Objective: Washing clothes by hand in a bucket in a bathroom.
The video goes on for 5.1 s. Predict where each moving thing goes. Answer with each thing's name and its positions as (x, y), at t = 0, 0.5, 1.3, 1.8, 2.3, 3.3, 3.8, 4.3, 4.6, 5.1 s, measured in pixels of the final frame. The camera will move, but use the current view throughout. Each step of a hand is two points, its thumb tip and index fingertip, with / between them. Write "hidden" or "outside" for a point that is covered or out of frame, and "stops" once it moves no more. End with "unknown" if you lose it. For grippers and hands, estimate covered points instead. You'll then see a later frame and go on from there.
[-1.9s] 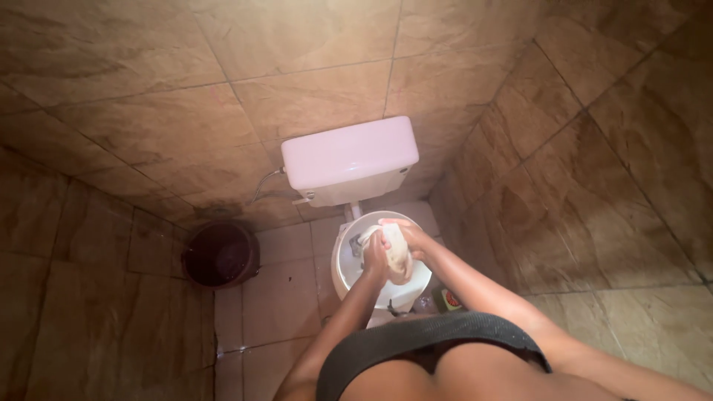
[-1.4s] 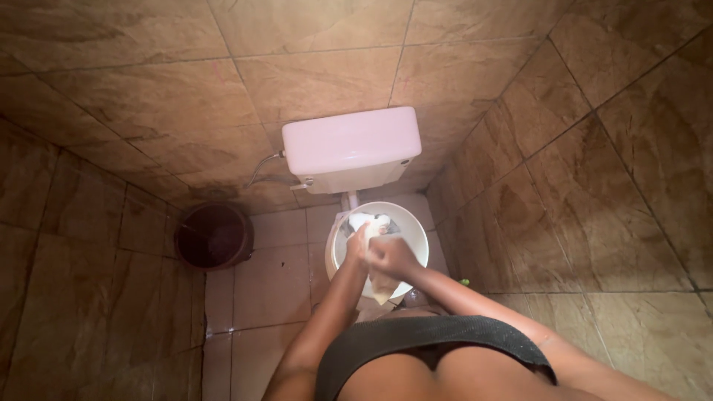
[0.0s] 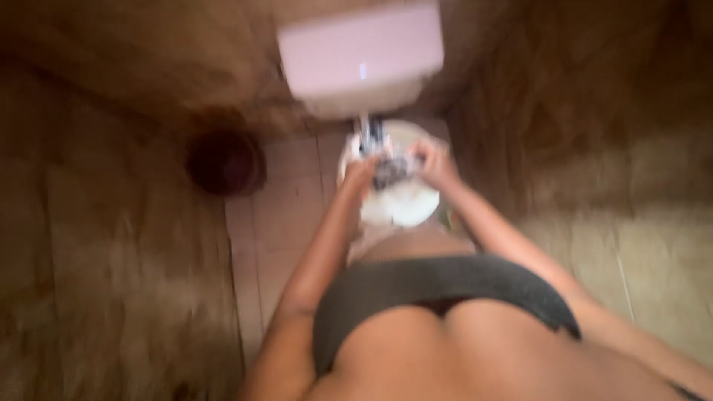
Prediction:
black and cream garment: (387, 167) (387, 168) (391, 179) (434, 172) (393, 173) (406, 164) (393, 158) (398, 155) (386, 165) (399, 178)
left hand: (389, 148)/(375, 135) (367, 156)/(353, 150) (334, 141)/(323, 122) (398, 191)/(393, 168) (355, 156)/(360, 161) (355, 191)/(362, 151) (354, 150)/(344, 147) (357, 133)/(371, 135) (373, 159)/(382, 157) (395, 160)/(395, 170)
right hand: (411, 162)/(413, 152) (417, 158)/(431, 154) (424, 162)/(431, 152) (450, 127)/(451, 133) (423, 198)/(424, 166) (469, 138)/(475, 149) unknown

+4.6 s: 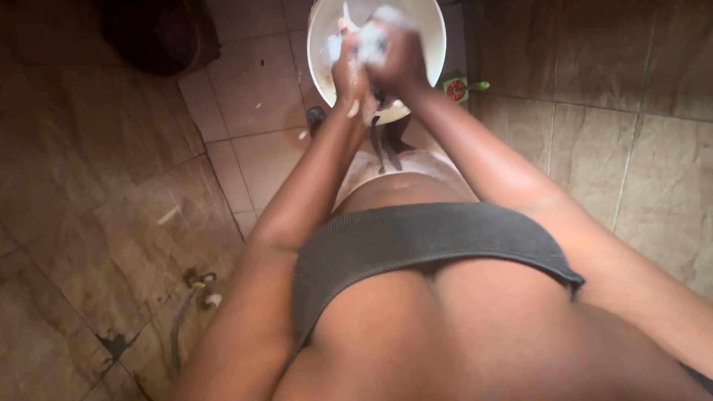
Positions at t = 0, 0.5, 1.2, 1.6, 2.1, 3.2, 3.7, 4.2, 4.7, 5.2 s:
black and cream garment: (370, 45) (388, 59) (371, 57) (376, 77) (358, 72) (359, 65) (373, 69) (373, 94) (377, 92) (364, 88)
left hand: (351, 34)/(365, 29) (382, 34)/(383, 50) (372, 81)/(360, 67) (368, 65)/(365, 74) (368, 85)/(374, 87) (342, 45)/(349, 39) (352, 74)/(356, 67) (329, 99)/(332, 72) (355, 108)/(355, 86) (365, 81)/(366, 89)
right hand: (360, 64)/(361, 35) (394, 27)/(401, 26) (370, 57)/(400, 34) (374, 54)/(383, 39) (367, 87)/(369, 79) (343, 94)/(366, 90) (402, 46)/(405, 46) (384, 107)/(379, 85) (391, 126)/(383, 102) (359, 122)/(374, 111)

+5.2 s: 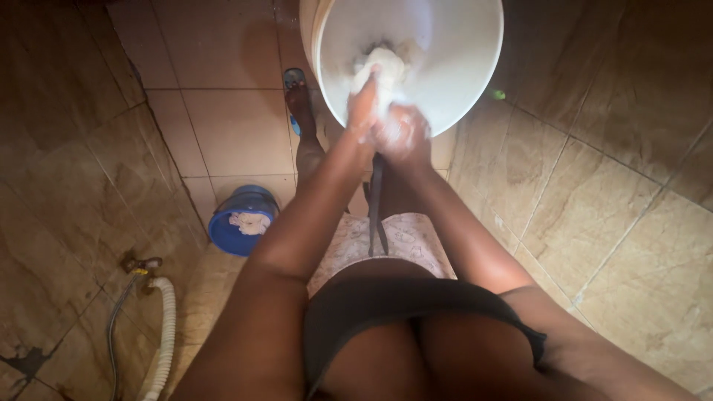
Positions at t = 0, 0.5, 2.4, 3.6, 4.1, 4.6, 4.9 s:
black and cream garment: (382, 76) (380, 54) (385, 37) (382, 74) (399, 97) (379, 45) (379, 54)
left hand: (384, 66)/(379, 70) (355, 30)/(393, 34) (391, 106)/(373, 59) (349, 47)/(383, 58) (385, 43)/(396, 61) (363, 70)/(361, 33) (364, 94)/(346, 24)
right hand: (373, 123)/(393, 112) (361, 75)/(384, 87) (381, 25)/(394, 6) (379, 29)/(383, 15) (390, 38)/(396, 26) (396, 18)/(406, 6) (393, 61)/(392, 41)

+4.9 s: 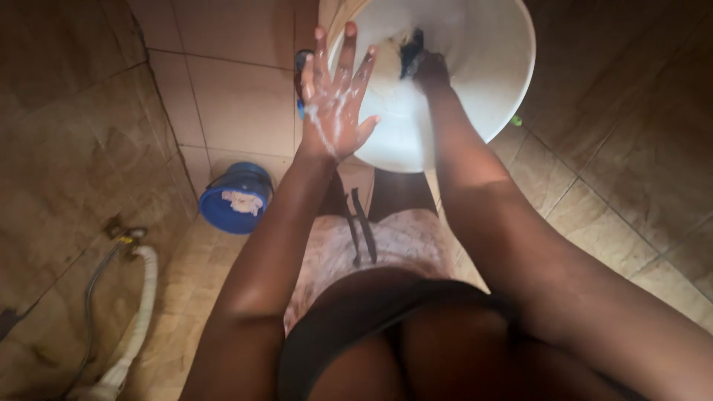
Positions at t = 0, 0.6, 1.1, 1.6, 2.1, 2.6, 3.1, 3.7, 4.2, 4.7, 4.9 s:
black and cream garment: (403, 58) (377, 59) (385, 76) (394, 92) (396, 101) (420, 97) (380, 47) (390, 97) (384, 138) (400, 106) (393, 85)
left hand: (380, 122)/(372, 51) (395, 91)/(398, 89) (366, 61)/(389, 73) (374, 75)/(404, 80) (373, 69)/(386, 73) (399, 112)/(400, 111) (354, 103)/(352, 80) (381, 68)/(386, 83) (398, 71)/(412, 80) (412, 52)/(427, 53) (410, 52)/(423, 49)
right hand: (416, 68)/(418, 46) (380, 138)/(386, 134) (362, 128)/(380, 137) (359, 142)/(374, 140) (389, 111)/(416, 77) (470, 31)/(460, 30) (402, 60)/(407, 41) (375, 132)/(395, 131) (397, 97)/(397, 105) unknown

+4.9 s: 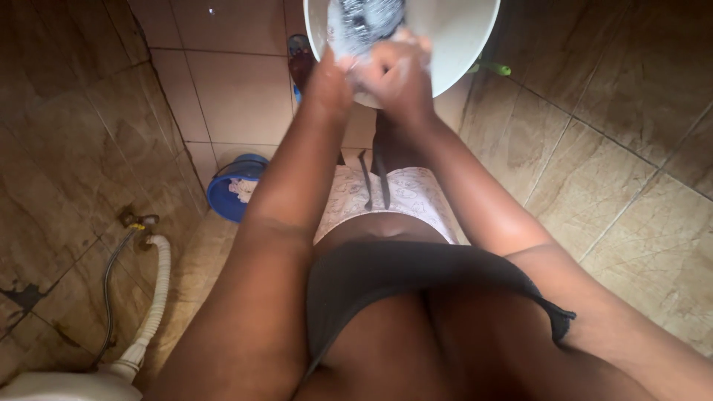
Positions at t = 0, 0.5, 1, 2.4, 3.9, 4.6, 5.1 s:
black and cream garment: (365, 25) (370, 33) outside (426, 43) (410, 21) (376, 87) (388, 24)
left hand: outside (375, 24)/(363, 25) outside outside outside outside outside
right hand: (348, 60)/(380, 74) (391, 96)/(390, 39) (366, 90)/(376, 40) (457, 62)/(476, 5) outside (314, 49)/(375, 49) outside

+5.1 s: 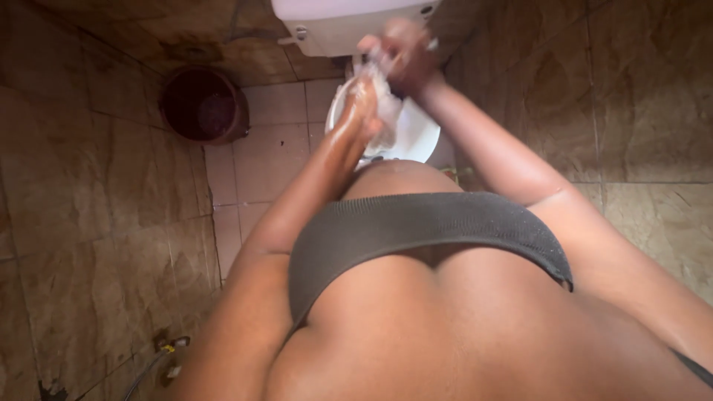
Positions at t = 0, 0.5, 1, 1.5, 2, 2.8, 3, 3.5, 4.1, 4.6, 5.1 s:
black and cream garment: (382, 102) (390, 101) (388, 119) (386, 135) (390, 141) (399, 144) (394, 125) (391, 116) (400, 112) (384, 110) (371, 138)
left hand: (371, 54)/(386, 61) (383, 59)/(388, 57) (361, 96)/(374, 100) (388, 125)/(403, 129) (369, 112)/(387, 120) (385, 113)/(393, 121) (384, 122)/(384, 119) (373, 109)/(376, 96) (370, 123)/(371, 115) (341, 101)/(350, 95) (370, 139)/(384, 144)
right hand: (362, 53)/(387, 59) (381, 30)/(406, 39) (379, 102)/(395, 92) (395, 108)/(400, 106) (385, 119)/(396, 128) (406, 116)/(407, 120) (415, 114)/(419, 118) (408, 119)/(412, 103) (419, 74)/(424, 63) (432, 118)/(428, 97) (376, 161)/(388, 161)

